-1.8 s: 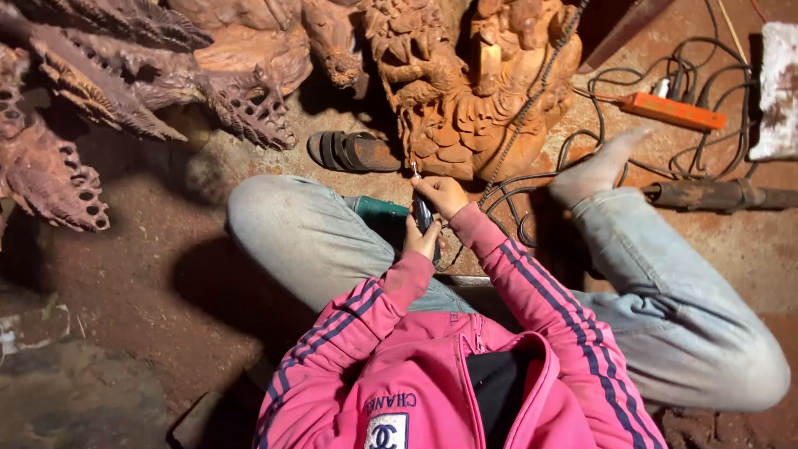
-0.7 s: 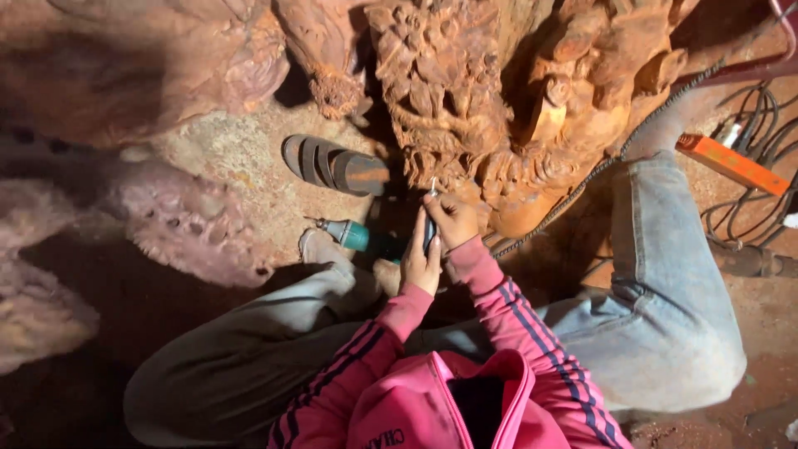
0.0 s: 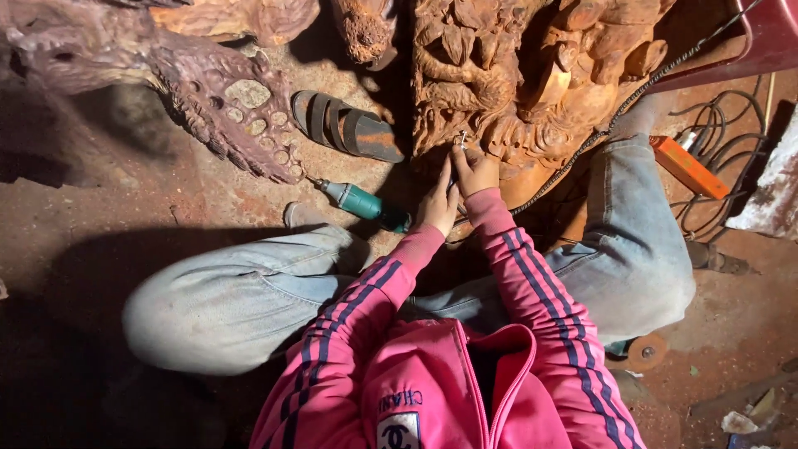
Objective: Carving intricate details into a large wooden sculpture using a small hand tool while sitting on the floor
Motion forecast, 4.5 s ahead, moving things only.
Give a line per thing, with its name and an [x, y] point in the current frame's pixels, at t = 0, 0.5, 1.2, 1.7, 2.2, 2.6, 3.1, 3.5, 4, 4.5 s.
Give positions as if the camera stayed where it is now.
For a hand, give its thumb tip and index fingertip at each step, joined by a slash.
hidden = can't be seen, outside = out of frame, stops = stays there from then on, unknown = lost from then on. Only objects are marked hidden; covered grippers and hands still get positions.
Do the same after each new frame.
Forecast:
left hand: [455, 188]/[449, 158] [457, 191]/[446, 164] [458, 193]/[450, 165] [458, 192]/[450, 164] [456, 192]/[445, 167] [458, 188]/[450, 161] [453, 192]/[440, 168] [448, 189]/[435, 168] [451, 189]/[444, 159] [450, 187]/[439, 160]
right hand: [455, 148]/[456, 165] [449, 153]/[456, 173] [456, 153]/[457, 174] [457, 152]/[458, 172] [448, 154]/[453, 174] [457, 149]/[460, 173] [444, 154]/[451, 176] [441, 156]/[449, 178] [451, 152]/[448, 170] [443, 150]/[447, 170]

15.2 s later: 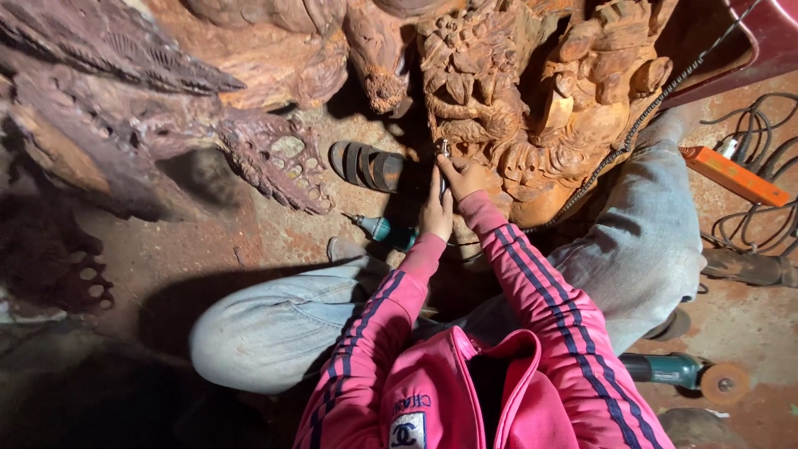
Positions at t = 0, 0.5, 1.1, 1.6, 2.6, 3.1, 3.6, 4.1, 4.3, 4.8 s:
black rotary carving handpiece with coiled cord: [443, 181] [439, 183] [440, 181] [436, 183] [433, 179] [426, 175] [440, 198] [448, 234] [451, 237] [445, 249]
left hand: [447, 193]/[435, 168] [444, 195]/[433, 169] [445, 194]/[434, 168] [439, 193]/[428, 170] [436, 189]/[425, 164] [433, 184]/[413, 159] [447, 227]/[436, 210] [438, 268]/[443, 239] [440, 262]/[447, 246] [427, 279]/[434, 258]
right hand: [439, 158]/[442, 175] [438, 161]/[440, 174] [439, 159]/[439, 174] [433, 159]/[439, 178] [431, 155]/[434, 175] [423, 150]/[428, 168] [452, 305]/[444, 307] [448, 307]/[453, 295] [453, 301]/[469, 304] outside

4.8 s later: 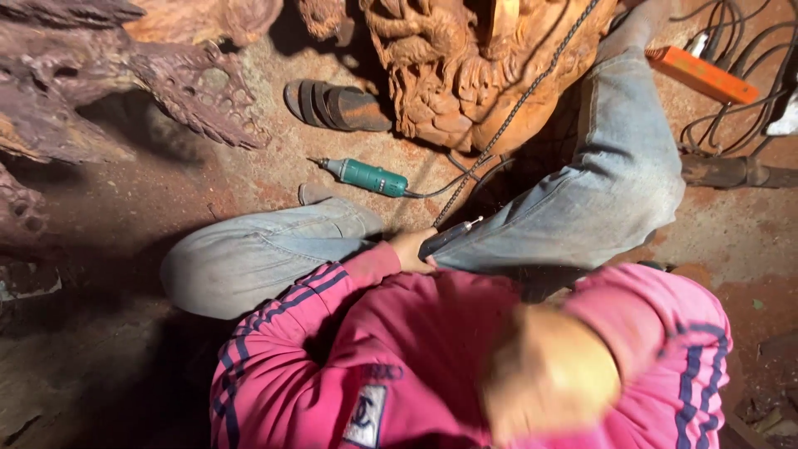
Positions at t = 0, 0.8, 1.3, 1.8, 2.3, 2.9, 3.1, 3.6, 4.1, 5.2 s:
black rotary carving handpiece with coiled cord: [444, 238] [421, 152] [431, 148] [441, 152] [440, 161] [447, 160] [438, 153] [439, 134] [434, 136] [421, 136]
left hand: [430, 270]/[435, 248] [426, 161]/[419, 163] [429, 147]/[428, 153] [436, 148]/[431, 154] [425, 131]/[431, 120] [454, 123]/[426, 80] [454, 128]/[428, 78] [446, 143]/[439, 120] [432, 148]/[429, 125] [430, 150]/[424, 126]
right hand: [503, 430]/[513, 438] [418, 144]/[433, 151] [425, 125]/[429, 137] [433, 123]/[438, 135] [434, 92]/[430, 103] [456, 105]/[445, 122] [456, 103]/[446, 119] [455, 101]/[441, 124] [452, 106]/[437, 123] [434, 106]/[423, 119]

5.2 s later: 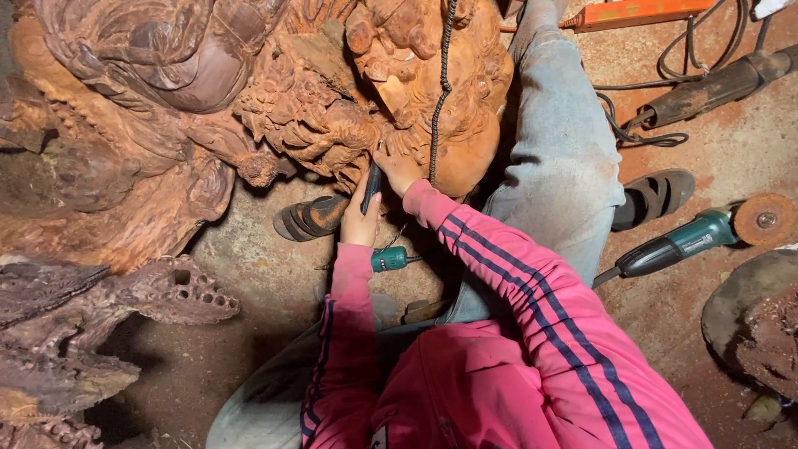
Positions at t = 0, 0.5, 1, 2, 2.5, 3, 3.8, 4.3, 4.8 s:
left hand: [376, 194]/[367, 176] [376, 192]/[367, 173] [379, 192]/[365, 173] [384, 188]/[367, 170] [387, 188]/[372, 171] [393, 191]/[376, 173] stops

